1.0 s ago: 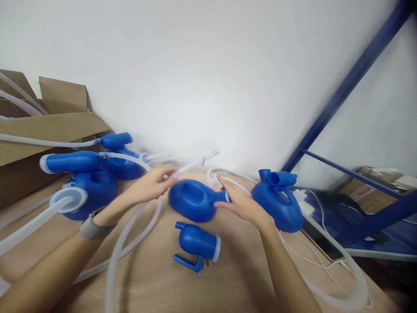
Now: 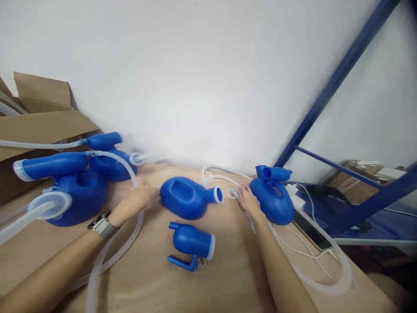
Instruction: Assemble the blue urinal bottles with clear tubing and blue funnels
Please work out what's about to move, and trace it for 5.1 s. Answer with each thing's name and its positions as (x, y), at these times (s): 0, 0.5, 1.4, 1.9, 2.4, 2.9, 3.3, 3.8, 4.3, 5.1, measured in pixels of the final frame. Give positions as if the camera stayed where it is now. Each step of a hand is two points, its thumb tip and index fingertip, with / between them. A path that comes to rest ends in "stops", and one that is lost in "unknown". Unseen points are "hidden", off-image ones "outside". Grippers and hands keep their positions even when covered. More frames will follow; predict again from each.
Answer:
clear tube with cap: (102, 254) (107, 258) (267, 247) (272, 239) (287, 232) (309, 161) (264, 218) (281, 189) (283, 215) (281, 221)
clear tube with cap: (339, 285) (334, 282) (329, 272) stops
left hand: (161, 194)/(155, 198) (173, 202)/(181, 176) (168, 206)/(178, 176) (169, 206)/(178, 177) (169, 205)/(178, 177) (172, 236)/(186, 165) (200, 193)/(203, 182) (207, 194)/(207, 175) (195, 204)/(193, 183) (197, 203)/(193, 184)
right hand: (240, 190)/(241, 185) (237, 195)/(238, 196) (251, 210)/(246, 189) (249, 188)/(246, 189) (261, 178)/(259, 179) (303, 170)/(296, 171) (254, 197)/(273, 150) (223, 204)/(224, 182) (204, 199)/(213, 183) (206, 194)/(210, 178)

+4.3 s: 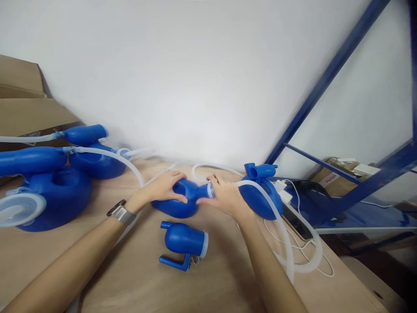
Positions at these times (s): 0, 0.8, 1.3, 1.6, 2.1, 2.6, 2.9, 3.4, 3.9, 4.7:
blue urinal bottle: (178, 200) (176, 200) (175, 200) (174, 201) (173, 201) (171, 196) (173, 195) (172, 196) (169, 194) (159, 196)
clear tube with cap: (274, 210) (272, 216) (275, 222) (275, 221) (242, 211) (241, 206) (243, 206) (251, 218) (248, 221) (132, 223)
left hand: (188, 202)/(186, 180) (190, 201)/(186, 181) (191, 201)/(184, 184) (191, 201)/(184, 184) (191, 201)/(185, 184) (192, 201)/(200, 182) (191, 201)/(199, 186) (191, 201)/(199, 188) (195, 203)/(199, 195) (157, 170)/(164, 166)
right hand: (198, 196)/(207, 180) (200, 192)/(203, 175) (200, 186)/(204, 177) (195, 189)/(205, 179) (197, 192)/(207, 172) (198, 193)/(203, 176) (197, 194)/(200, 185) (201, 186)/(204, 187) (203, 185)/(203, 186) (200, 211)/(198, 206)

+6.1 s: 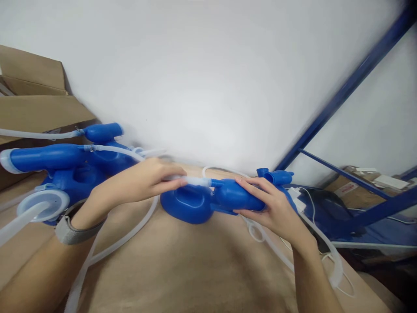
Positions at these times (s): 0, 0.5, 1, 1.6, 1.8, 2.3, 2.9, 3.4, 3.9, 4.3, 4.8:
blue funnel with white cap: (238, 196) (245, 197) (249, 203) (252, 212) (250, 213) (252, 207) (257, 218) (271, 243) (257, 224) (230, 192) (252, 177)
clear tube with cap: (140, 226) (133, 231) (130, 234) (208, 204) (210, 209) (211, 200) (133, 204) (215, 229) (211, 213) (198, 186) (156, 184)
left hand: (188, 181)/(185, 185) (201, 189)/(195, 190) (206, 194)/(193, 208) (221, 208)/(203, 222) (218, 216)/(203, 217) (215, 207)/(205, 199) (214, 217)/(202, 204) (229, 241)/(211, 243) (221, 224)/(202, 221) (207, 191)/(203, 183) (206, 180)/(208, 187)
right hand: (237, 205)/(234, 176) (246, 203)/(245, 186) (259, 205)/(240, 200) (263, 212)/(243, 209) (255, 215)/(237, 210) (285, 217)/(274, 182) (284, 191)/(249, 198) (309, 237)/(266, 226) (278, 203)/(250, 205) (267, 183)/(246, 164) (249, 184)/(261, 171)

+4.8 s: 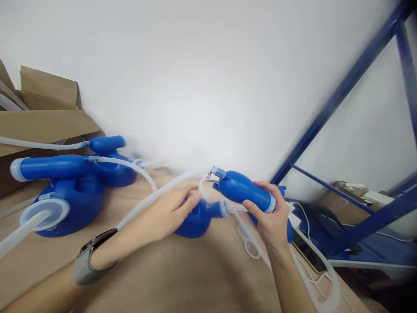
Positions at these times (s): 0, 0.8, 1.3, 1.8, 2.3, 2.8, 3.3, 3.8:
blue funnel with white cap: (244, 190) (237, 200) (234, 199) (233, 199) (230, 202) (230, 202) (236, 199) (229, 185)
clear tube with cap: (156, 195) (156, 199) (146, 200) (140, 202) (139, 208) (138, 207) (184, 188) (182, 176)
left hand: (202, 192)/(204, 199) (205, 192)/(194, 213) (206, 198)/(188, 216) (207, 195)/(190, 215) (201, 195)/(190, 218) (203, 193)/(191, 213) (190, 189)/(184, 173) (191, 176)/(182, 195)
right hand: (241, 197)/(253, 185) (230, 209)/(244, 190) (231, 211)/(240, 198) (228, 210)/(239, 195) (225, 213)/(236, 193) (223, 213)/(237, 194) (233, 206)/(249, 183) (245, 194)/(260, 174)

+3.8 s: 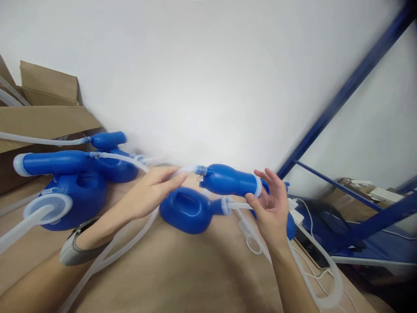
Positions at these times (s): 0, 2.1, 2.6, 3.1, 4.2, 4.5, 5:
blue urinal bottle: (186, 210) (164, 174) stops
blue funnel with white cap: (230, 181) (173, 151) stops
clear tube with cap: (182, 172) (101, 191) stops
white plastic ring: (254, 244) (254, 244) (254, 244) hidden hidden hidden (267, 253)
translucent round lid: (245, 226) (245, 226) (245, 226) (239, 229) (196, 213) stops
right hand: (247, 190)/(262, 170) (154, 150)/(153, 157) (222, 197)/(219, 192) (232, 243)/(234, 233) (253, 244)/(246, 236) (250, 245)/(243, 241) (268, 248)/(263, 249)

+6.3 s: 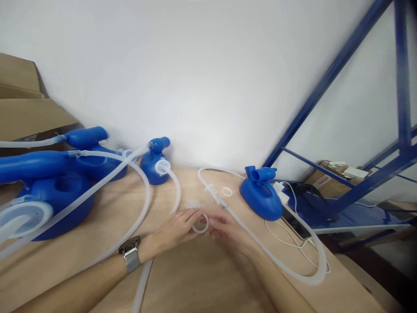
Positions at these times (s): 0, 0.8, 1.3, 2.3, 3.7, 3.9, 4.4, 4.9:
clear tube with cap: (88, 193) (88, 193) (88, 193) (88, 193) (88, 193) (88, 193) (190, 216) (142, 206)
blue urinal bottle: (261, 199) (260, 213) (220, 249) (233, 247) stops
blue funnel: (263, 175) (265, 174) (222, 205) (207, 197) (212, 202) (215, 198) (233, 192) (192, 239)
white plastic ring: (200, 223) (184, 209) (172, 200) (191, 196) (197, 203) (201, 197) (221, 187) (176, 241)
left hand: (197, 230)/(204, 213) (187, 216)/(186, 206) (182, 202)/(175, 199) (199, 211)/(191, 191) (196, 217)/(193, 184) (198, 213)/(199, 194) (207, 258)/(201, 258) (182, 200)/(178, 198)
right hand: (211, 217)/(203, 214) (269, 198)/(273, 189) (229, 233)/(229, 219) (201, 204)/(204, 184) (219, 213)/(206, 190) (223, 210)/(209, 188) (233, 208)/(227, 180) (200, 261)/(194, 230)

